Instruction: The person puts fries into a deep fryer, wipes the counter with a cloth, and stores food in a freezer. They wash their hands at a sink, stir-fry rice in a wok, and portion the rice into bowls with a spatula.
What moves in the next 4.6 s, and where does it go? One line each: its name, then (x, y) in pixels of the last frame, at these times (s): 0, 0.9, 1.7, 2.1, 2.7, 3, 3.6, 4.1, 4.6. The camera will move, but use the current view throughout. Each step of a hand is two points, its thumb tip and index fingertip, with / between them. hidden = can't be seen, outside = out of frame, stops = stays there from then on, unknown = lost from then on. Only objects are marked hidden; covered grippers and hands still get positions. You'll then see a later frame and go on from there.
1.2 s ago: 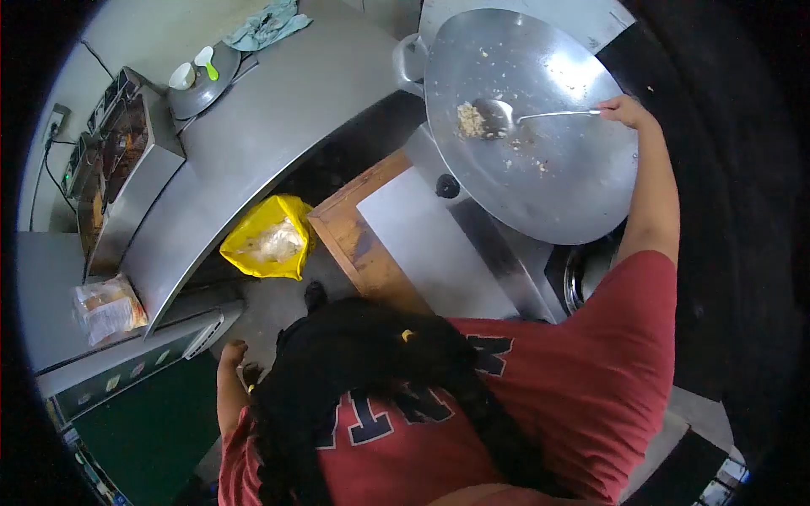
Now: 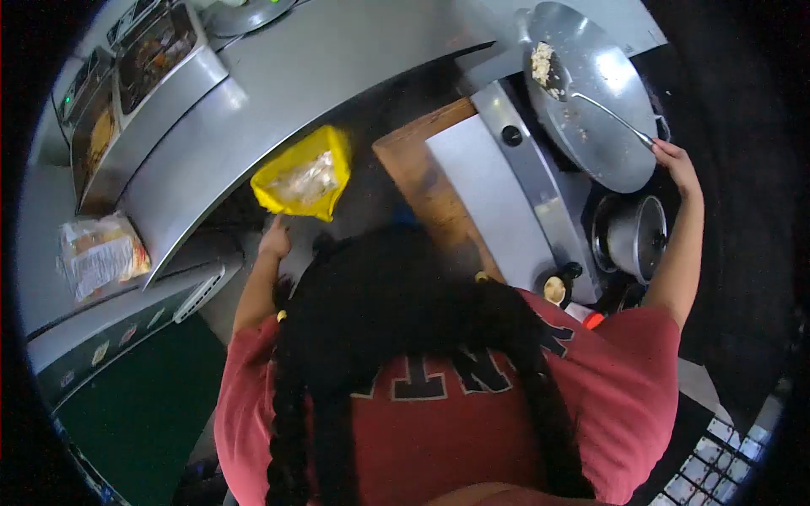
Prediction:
long metal spatula: (597, 106) (313, 232) (462, 384) outside outside outside outside hidden hidden
left hand: (286, 237)/(290, 222) (270, 242)/(275, 216) (305, 272)/(309, 268) (362, 321)/(365, 316) (376, 348)/(377, 342) (368, 349)/(369, 342) (326, 337)/(323, 330) (313, 293)/(309, 288) (289, 247)/(277, 249)
right hand: (652, 143)/(649, 139) (340, 248)/(347, 266) (436, 423)/(443, 426) outside (344, 505)/(335, 502) (348, 503)/(339, 502) (391, 413)/(395, 409) (391, 364)/(396, 363) (388, 283)/(386, 298)

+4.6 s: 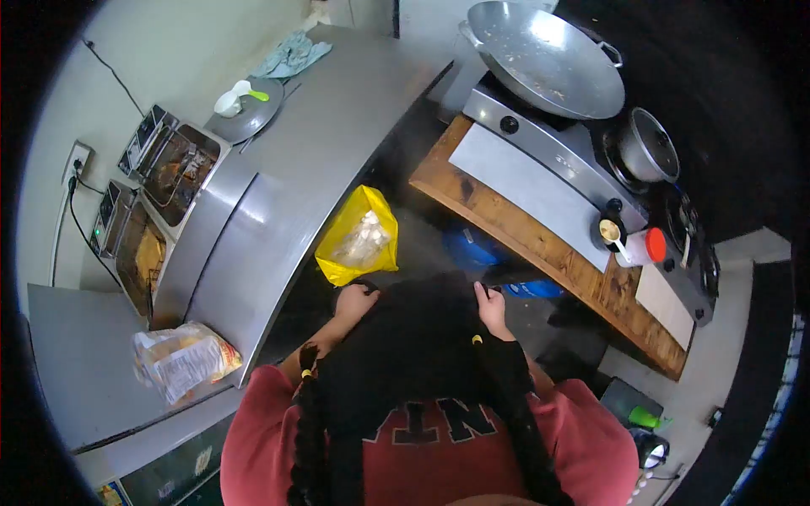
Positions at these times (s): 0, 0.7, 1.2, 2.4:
left hand: (377, 288)/(367, 296) (349, 270)/(339, 260) (353, 268)/(345, 258) (354, 289)/(346, 280)
right hand: (477, 281)/(480, 297) (505, 117)/(510, 121) (500, 126)/(503, 127) (503, 125)/(505, 126)

